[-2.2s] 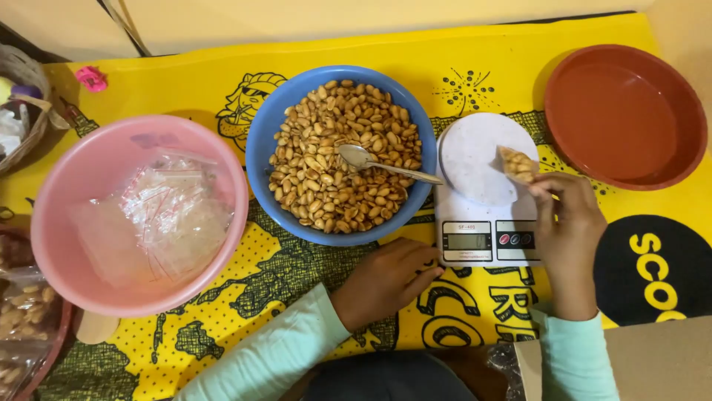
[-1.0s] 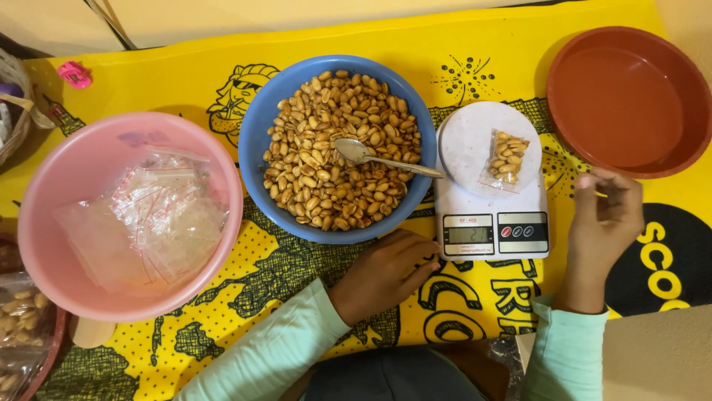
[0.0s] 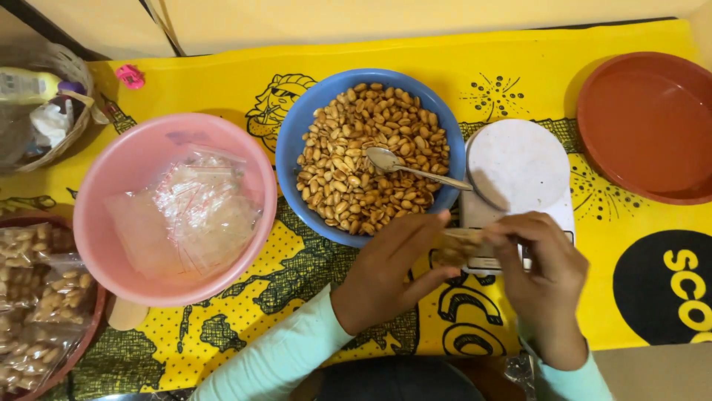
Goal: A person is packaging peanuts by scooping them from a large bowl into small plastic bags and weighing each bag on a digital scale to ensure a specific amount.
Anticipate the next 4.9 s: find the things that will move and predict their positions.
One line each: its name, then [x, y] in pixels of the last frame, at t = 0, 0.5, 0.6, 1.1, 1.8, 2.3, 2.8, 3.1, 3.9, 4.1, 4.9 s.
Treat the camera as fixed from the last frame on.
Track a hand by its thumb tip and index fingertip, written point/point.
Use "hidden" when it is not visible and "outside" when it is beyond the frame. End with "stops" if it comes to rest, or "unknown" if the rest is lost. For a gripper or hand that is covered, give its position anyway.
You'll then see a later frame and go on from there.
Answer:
small clear bag of peanuts: [457, 247] [371, 200] [363, 201] [378, 203] [377, 198] [382, 198] [373, 194] [373, 192] [383, 205] stops
metal spoon: [415, 172] [415, 173] [415, 173] [458, 177] [440, 195] [441, 185] [454, 168] [448, 164] [443, 195] [439, 190] [441, 188]
left hand: [457, 275]/[447, 220] [399, 214]/[364, 154] [392, 210]/[356, 151] [397, 211]/[375, 164] [388, 205]/[368, 158] [395, 210]/[372, 161] [392, 204]/[361, 158] [392, 203]/[360, 157] [397, 215]/[381, 169] stops
right hand: [487, 233]/[496, 229] [420, 180]/[435, 159] [439, 197]/[440, 175] [523, 172]/[494, 184] [511, 186]/[479, 193] [505, 149]/[481, 172] [517, 145]/[494, 162] [503, 184]/[489, 169] [498, 162]/[472, 182] [502, 153]/[476, 175] [503, 146]/[479, 169]

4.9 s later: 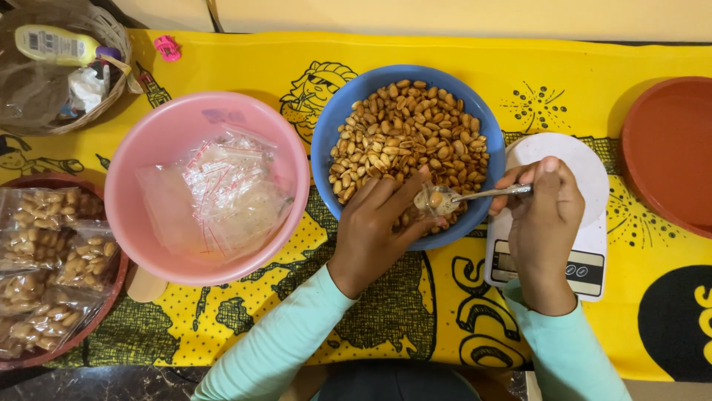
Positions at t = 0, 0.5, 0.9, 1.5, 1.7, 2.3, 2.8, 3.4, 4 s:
small clear bag of peanuts: [423, 204] [421, 207] [425, 207] [411, 196] [414, 200] [527, 249] [573, 177] stops
metal spoon: [476, 195] [479, 212] [479, 199] [482, 172] [487, 166] [552, 177] [590, 182] [668, 237] [632, 198]
left hand: [434, 220]/[422, 170] [435, 214]/[424, 170] [438, 218]/[425, 172] [435, 210]/[408, 162] [437, 211]/[415, 164] [499, 304]/[485, 253] [491, 284]/[487, 250] [490, 290]/[491, 261] [490, 291]/[491, 264]
right hand: [556, 160]/[526, 181] [551, 219]/[523, 213] [555, 168]/[527, 187] [539, 173]/[520, 178] [535, 209]/[517, 193] [577, 252]/[572, 247] [573, 208]/[578, 201] [623, 246]/[634, 252] [581, 228]/[598, 213]

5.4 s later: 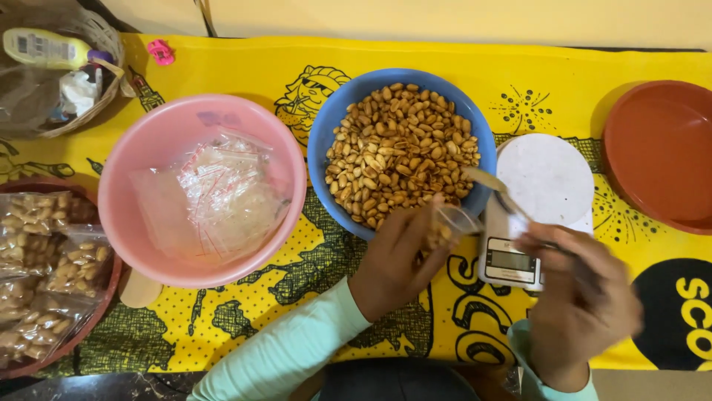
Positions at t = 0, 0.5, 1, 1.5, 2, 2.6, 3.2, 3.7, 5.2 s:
small clear bag of peanuts: [446, 228] [435, 228] [446, 227] [446, 224] [440, 217] [446, 223] [577, 196] [558, 178] [558, 188]
metal spoon: [521, 215] [511, 235] [509, 224] [499, 220] [513, 209] [505, 201] [626, 191] [582, 189] [595, 249]
left hand: [454, 246]/[437, 201] [453, 240]/[435, 195] [457, 247]/[443, 200] [459, 248]/[440, 195] [453, 236]/[435, 187] [462, 243]/[439, 194] [469, 263]/[461, 225] [467, 259]/[461, 224] [549, 188]/[582, 145]
right hand: [553, 246]/[556, 233] [573, 250]/[558, 239] [567, 206]/[552, 206] [546, 191]/[538, 190] [573, 188]/[565, 187] [514, 212]/[505, 203] [620, 191]/[621, 190] [559, 207]/[563, 203] [627, 268]/[604, 258]

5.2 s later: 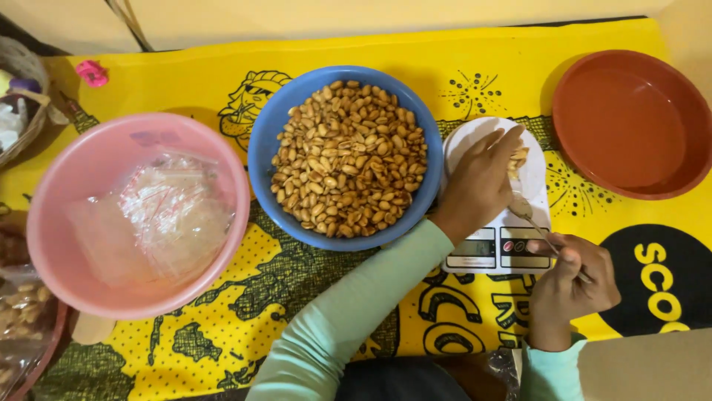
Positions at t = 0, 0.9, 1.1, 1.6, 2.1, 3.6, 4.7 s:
small clear bag of peanuts: [516, 170] [507, 164] [511, 164] [512, 162] [514, 166] [514, 164] [558, 211]
metal spoon: [543, 233] [548, 209] [553, 210] [555, 211] [590, 229] [377, 203] [384, 216]
left hand: [499, 174]/[524, 128] [492, 162]/[513, 153] [492, 161]/[514, 152] [505, 166]/[517, 162] [500, 155]/[511, 147] [487, 150]/[508, 139] [575, 228]/[551, 160]
right hand: [572, 249]/[554, 240] [614, 222]/[578, 214] [626, 230]/[589, 220] [627, 227]/[589, 221] [661, 249]/[622, 239] [375, 246]/[369, 216] [562, 190]/[575, 170]

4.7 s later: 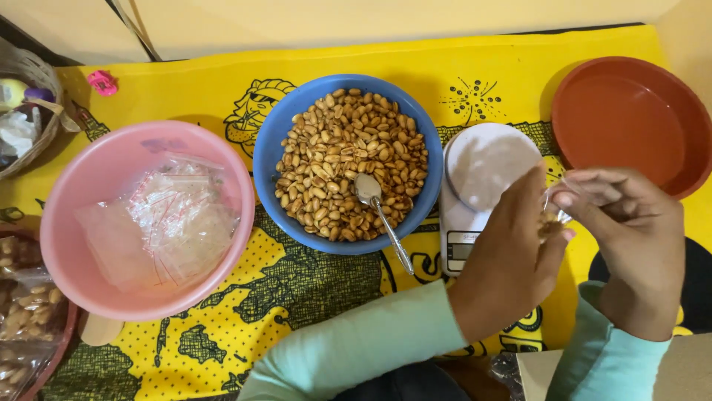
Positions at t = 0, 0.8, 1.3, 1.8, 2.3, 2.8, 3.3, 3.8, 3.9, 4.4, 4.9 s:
small clear bag of peanuts: [553, 215] [396, 204] [381, 203] [388, 203] [382, 205] [383, 209] [385, 205] [379, 206] [382, 206] [382, 219] [382, 225]
left hand: [568, 232]/[544, 166] [392, 224]/[394, 211] [373, 211]/[377, 197] [376, 211]/[375, 202] [377, 216]/[379, 205] [378, 223]/[380, 214] [383, 227]/[384, 216] [373, 220]/[378, 210] [384, 225]/[377, 207] [378, 224]/[379, 219] [369, 220]/[366, 214]
right hand: [557, 195]/[570, 175] [408, 205]/[418, 151] [393, 213]/[406, 164] [401, 207]/[404, 171] [398, 216]/[395, 208] [400, 221]/[399, 216] [398, 229]/[398, 217] [399, 218]/[389, 209] [397, 222]/[392, 209] [399, 223]/[393, 220] [407, 217]/[402, 214]

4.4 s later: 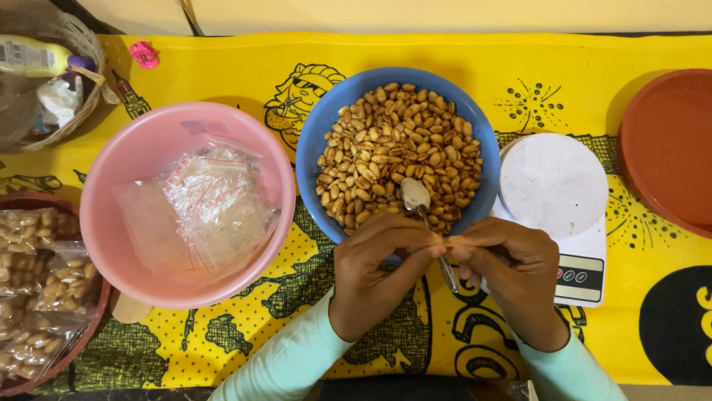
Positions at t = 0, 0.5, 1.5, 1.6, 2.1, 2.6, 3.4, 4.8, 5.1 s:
small clear bag of peanuts: [441, 241] [439, 247] [446, 234] [449, 234] [450, 228] [447, 228] [430, 218] [445, 215] [462, 237]
left hand: [440, 249]/[441, 244] [429, 242]/[426, 235] [448, 253]/[433, 215] [449, 251]/[434, 213] [450, 256]/[436, 215] [448, 252]/[437, 217] [435, 233]/[418, 201] [442, 245]/[425, 198] [446, 245]/[434, 201]
right hand: [457, 245]/[450, 241] [465, 239]/[460, 236] [449, 245]/[440, 227] [452, 245]/[445, 227] [452, 242]/[442, 231] [455, 234]/[441, 224] [428, 250]/[428, 229] [439, 246]/[446, 241] [453, 245]/[451, 230]

